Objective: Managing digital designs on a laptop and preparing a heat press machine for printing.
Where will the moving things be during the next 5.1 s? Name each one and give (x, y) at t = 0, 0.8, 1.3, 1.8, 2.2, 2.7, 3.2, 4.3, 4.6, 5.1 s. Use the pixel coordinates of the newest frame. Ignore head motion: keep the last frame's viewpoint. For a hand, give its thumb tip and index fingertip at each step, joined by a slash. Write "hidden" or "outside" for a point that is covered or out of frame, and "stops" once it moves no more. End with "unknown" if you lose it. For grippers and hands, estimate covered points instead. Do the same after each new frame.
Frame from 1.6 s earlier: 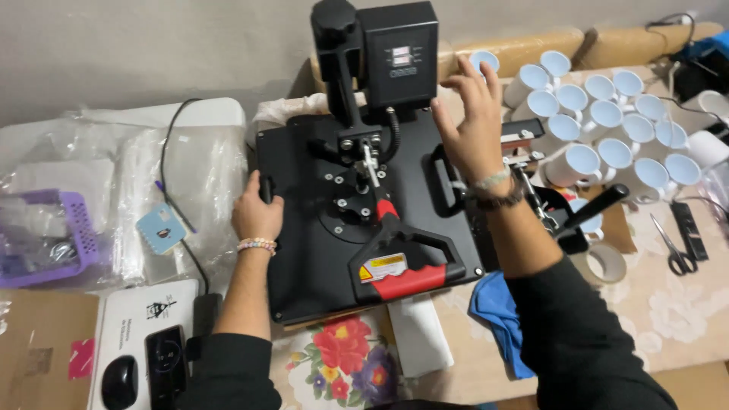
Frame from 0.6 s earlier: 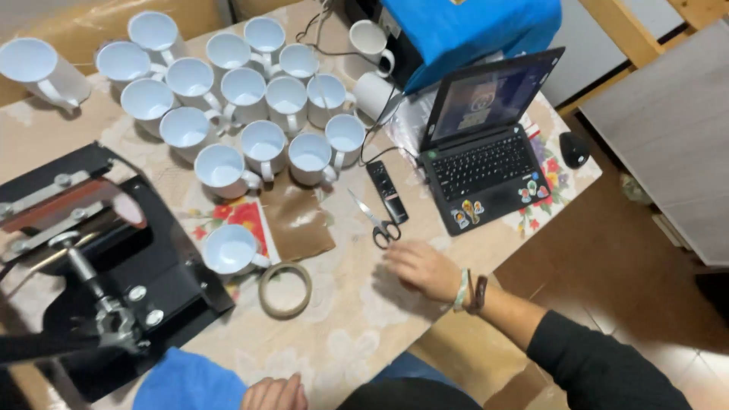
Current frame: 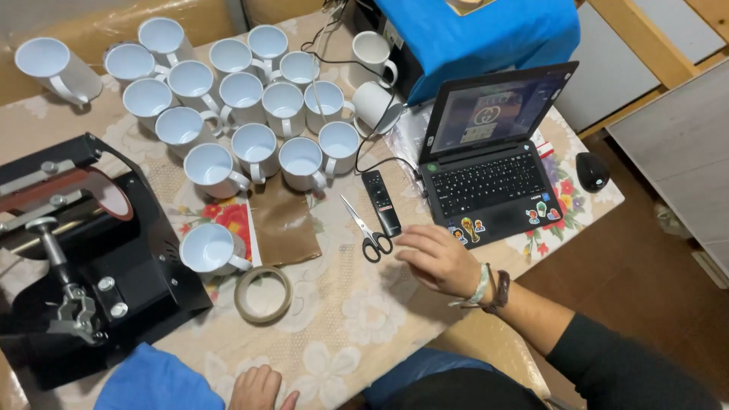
right hand: (405, 262)/(398, 254) (566, 177)/(582, 157) (576, 170)/(584, 156) stops

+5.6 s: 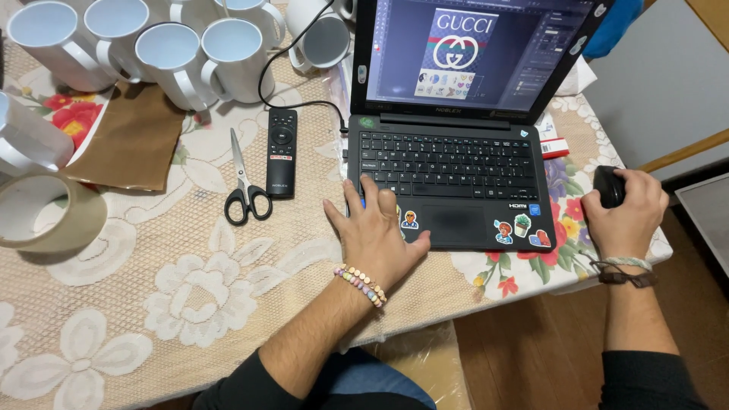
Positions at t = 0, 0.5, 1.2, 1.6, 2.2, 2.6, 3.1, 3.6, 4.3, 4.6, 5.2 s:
left hand: (428, 234)/(383, 196) (428, 235)/(383, 197) (428, 235)/(384, 198) (429, 236)/(383, 197) (430, 235)/(384, 198) (419, 225)/(380, 197) (411, 219)/(378, 175) stops

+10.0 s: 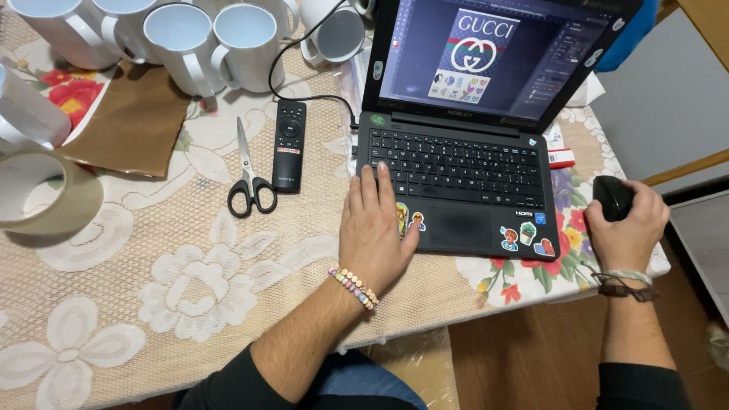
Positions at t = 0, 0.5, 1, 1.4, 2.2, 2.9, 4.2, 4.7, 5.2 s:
left hand: (417, 220)/(382, 166) (417, 219)/(382, 166) (417, 220)/(383, 166) (416, 221)/(384, 167) (417, 227)/(370, 184) (417, 231)/(370, 188) (414, 220)/(380, 182) stops
right hand: (598, 203)/(624, 185) (600, 205)/(631, 187) (601, 205)/(630, 184) (601, 206)/(623, 184) (568, 194)/(583, 178) (437, 186)/(440, 161) (599, 205)/(620, 185) stops

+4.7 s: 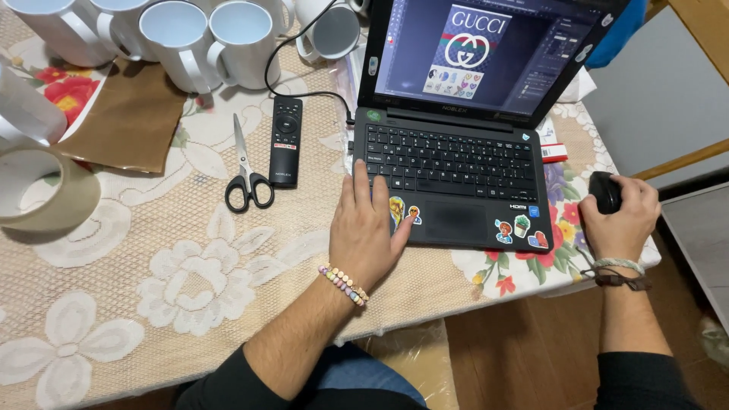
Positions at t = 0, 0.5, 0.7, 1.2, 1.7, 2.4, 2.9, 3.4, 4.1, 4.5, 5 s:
left hand: (412, 215)/(380, 178) (413, 215)/(379, 177) (412, 215)/(379, 177) (413, 215)/(379, 177) (413, 216)/(380, 177) (430, 225)/(385, 191) (429, 225)/(389, 186) (429, 228)/(390, 189) stops

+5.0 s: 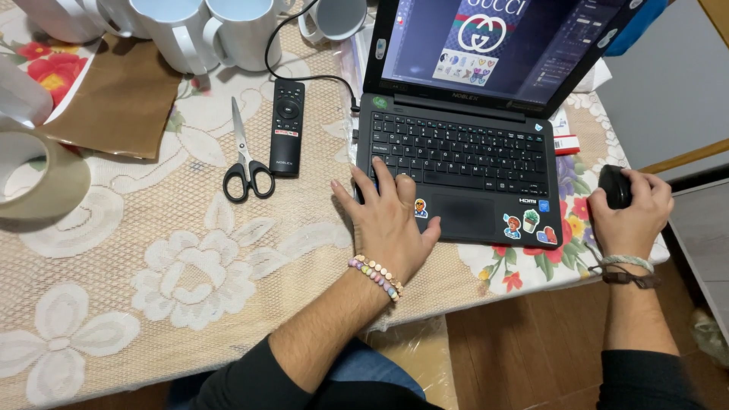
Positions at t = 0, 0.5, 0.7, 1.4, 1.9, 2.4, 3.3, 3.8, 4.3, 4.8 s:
left hand: (437, 220)/(400, 183) (436, 221)/(400, 183) (437, 220)/(400, 182) (437, 221)/(400, 183) (437, 221)/(399, 183) (437, 220)/(400, 183) (435, 209)/(397, 169) stops

